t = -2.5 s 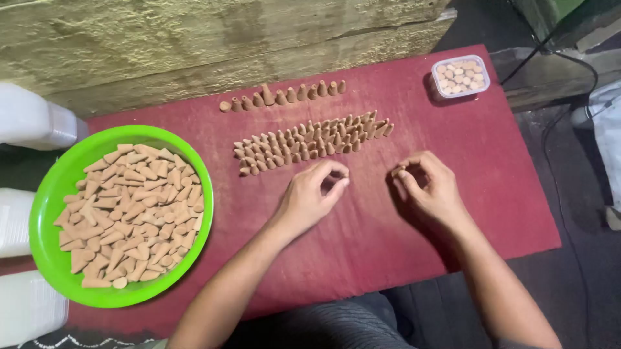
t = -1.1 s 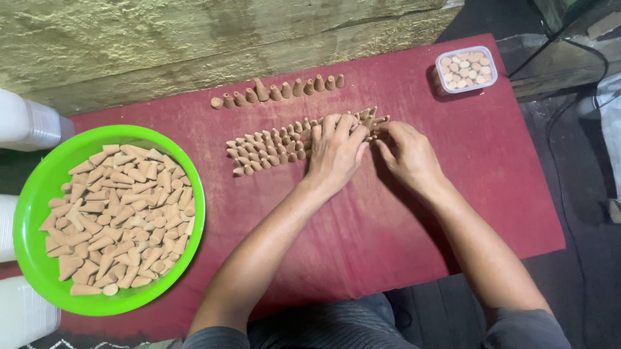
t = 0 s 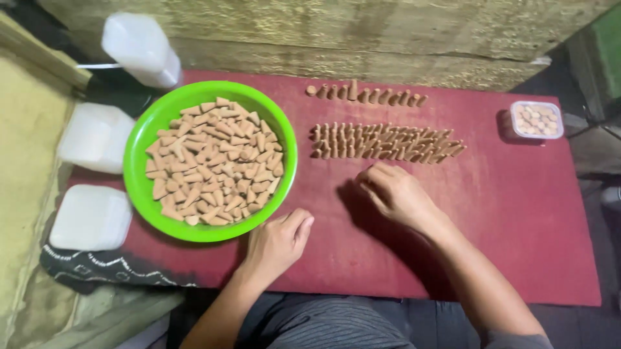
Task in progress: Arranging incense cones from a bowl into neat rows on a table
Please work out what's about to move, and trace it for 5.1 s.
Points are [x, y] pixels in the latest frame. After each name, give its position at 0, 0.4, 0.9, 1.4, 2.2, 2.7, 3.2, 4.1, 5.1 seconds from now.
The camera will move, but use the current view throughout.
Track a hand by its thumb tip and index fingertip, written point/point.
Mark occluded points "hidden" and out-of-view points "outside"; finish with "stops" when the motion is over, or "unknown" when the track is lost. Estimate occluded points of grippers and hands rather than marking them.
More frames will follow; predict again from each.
tan incense cone: hidden hidden hidden hidden [249, 129] [246, 124] [245, 126] [245, 122] [265, 130]
tan incense cone: hidden hidden hidden hidden hidden hidden [215, 138] [236, 122] hidden
left hand: [308, 222]/[308, 224] [203, 242]/[208, 238] [184, 219]/[191, 209] [187, 218]/[194, 207] [185, 218]/[194, 206] [196, 160]/[183, 147] [213, 149]/[205, 128] [231, 127]/[236, 115] [200, 142]/[193, 131]
right hand: [361, 189]/[362, 183] [283, 163]/[278, 159] [262, 141]/[252, 121] [250, 141]/[246, 131] [245, 136]/[242, 123] [247, 130]/[243, 121] [245, 135]/[243, 116] [249, 123]/[247, 107] [269, 133]/[266, 119]

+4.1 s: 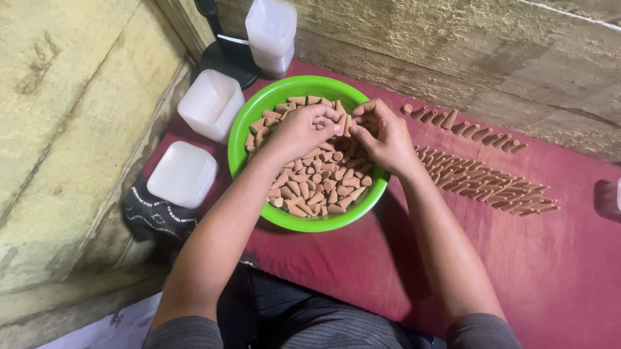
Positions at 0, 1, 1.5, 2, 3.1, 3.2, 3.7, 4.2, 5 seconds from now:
tan incense cone: [347, 126] [367, 139] [369, 119] hidden hidden hidden hidden hidden hidden
tan incense cone: hidden hidden [341, 94] [330, 86] [348, 114] [340, 95] [416, 170] [497, 250] hidden
tan incense cone: hidden hidden hidden hidden [358, 116] [356, 121] [421, 246] [532, 273] [544, 217]
left hand: [335, 128]/[342, 118] [303, 134]/[301, 122] [338, 100]/[344, 83] [329, 96]/[336, 79] [345, 115]/[352, 103] [341, 104]/[343, 88] [347, 228]/[348, 218] [493, 256]/[498, 248] [529, 219]/[532, 212]
right hand: [351, 128]/[354, 112] [370, 142]/[372, 129] [370, 122]/[368, 108] [357, 152]/[346, 148] [359, 115]/[360, 97] [359, 121]/[357, 108] [427, 249]/[421, 247] [534, 277]/[536, 269] [543, 221]/[547, 214]

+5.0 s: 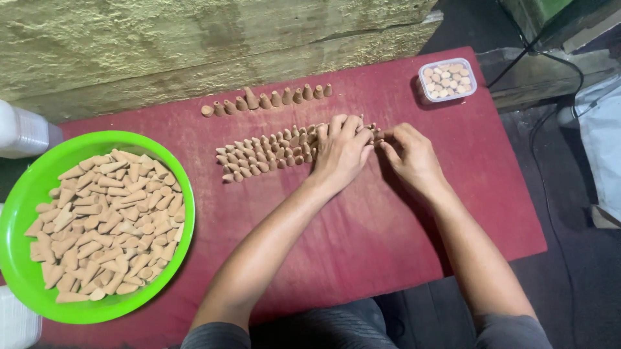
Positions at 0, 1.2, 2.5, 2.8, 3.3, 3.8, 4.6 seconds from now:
left hand: [369, 150]/[366, 144] [240, 270]/[249, 264] [112, 320]/[85, 292] [110, 319]/[88, 293] [106, 322]/[75, 298] [102, 322]/[75, 298] [64, 316]/[81, 293]
right hand: [380, 145]/[379, 138] [332, 206]/[323, 206] [85, 273]/[86, 248] [137, 244]/[128, 227] [113, 194]/[105, 187] [120, 196]/[116, 187] [123, 194]/[120, 182]

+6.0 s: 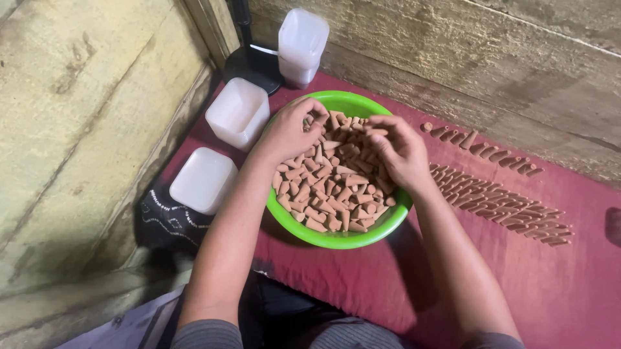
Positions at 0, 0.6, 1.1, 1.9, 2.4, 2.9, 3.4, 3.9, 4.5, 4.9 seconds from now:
tan incense cone: hidden [328, 113] [340, 121] hidden hidden hidden hidden hidden hidden hidden
tan incense cone: hidden [350, 167] [350, 123] [373, 113] [359, 122] [359, 123] [354, 125] [353, 125] [349, 124] [346, 127]
left hand: [319, 125]/[326, 112] [325, 123]/[328, 106] [334, 125]/[337, 110] [337, 159]/[347, 153] [333, 174]/[332, 163] [293, 176]/[291, 169] [304, 199]/[303, 181] [363, 237]/[357, 207] [304, 136]/[301, 131] [330, 117]/[332, 116]
right hand: [374, 135]/[373, 117] [356, 176]/[357, 165] [347, 126]/[348, 115] [370, 113]/[378, 102] [357, 123]/[364, 112] [357, 124]/[364, 116] [353, 128]/[361, 119] [353, 127]/[360, 121] [349, 128]/[356, 120] [349, 133]/[352, 109]

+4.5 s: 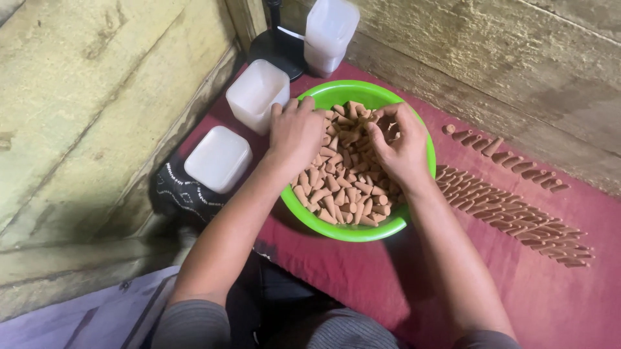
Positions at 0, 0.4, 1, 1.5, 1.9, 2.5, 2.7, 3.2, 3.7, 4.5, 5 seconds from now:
tan incense cone: [370, 119] [367, 122] [358, 125] [365, 161] [430, 251] [450, 218] [441, 207] [434, 201] [435, 201] [443, 203] [443, 207]
tan incense cone: hidden [350, 125] [351, 125] [314, 136] [368, 171] [427, 210] [434, 201] [437, 200] [438, 201] [436, 202] [432, 203]
left hand: [323, 127]/[320, 122] [351, 110]/[354, 109] [348, 122]/[357, 116] [315, 144]/[314, 133] [382, 276]/[384, 272] [435, 214]/[437, 207] [436, 204]/[438, 198] [440, 202]/[440, 195] [438, 203]/[437, 192] [436, 210]/[438, 190] [378, 259]/[380, 243]
right hand: [370, 123]/[378, 116] [369, 129]/[374, 104] [362, 130]/[370, 111] [364, 174]/[362, 162] [431, 255]/[431, 250] [449, 224]/[454, 216] [444, 214]/[446, 208] [435, 209]/[436, 202] [437, 209]/[439, 202] [442, 214]/[446, 204] [454, 222]/[453, 226]

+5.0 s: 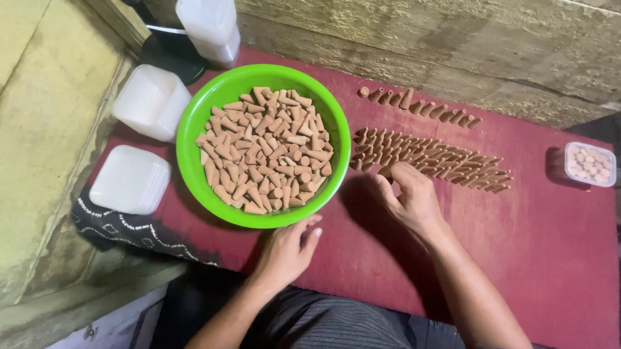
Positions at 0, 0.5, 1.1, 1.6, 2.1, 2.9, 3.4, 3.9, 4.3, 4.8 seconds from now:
tan incense cone: hidden hidden hidden [294, 145] [306, 137] [303, 131] [301, 132] [299, 132] hidden hidden
tan incense cone: hidden hidden hidden hidden hidden [289, 127] [292, 133] [291, 131] [251, 97] [253, 96]
left hand: [320, 232]/[320, 216] [191, 221]/[198, 214] [210, 212]/[208, 199] [242, 207]/[252, 202] [298, 204]/[292, 199] [288, 122]/[293, 114] [291, 127]/[296, 122] [289, 126]/[294, 120] [251, 100]/[247, 94] [256, 104]/[253, 97]
right hand: [379, 178]/[380, 182] [334, 138]/[331, 132] [338, 161]/[339, 151] [296, 147]/[298, 131] [311, 133]/[310, 118] [307, 127]/[306, 111] [306, 127]/[306, 112] [303, 127]/[303, 113] [291, 190]/[280, 181] [281, 197]/[282, 186]

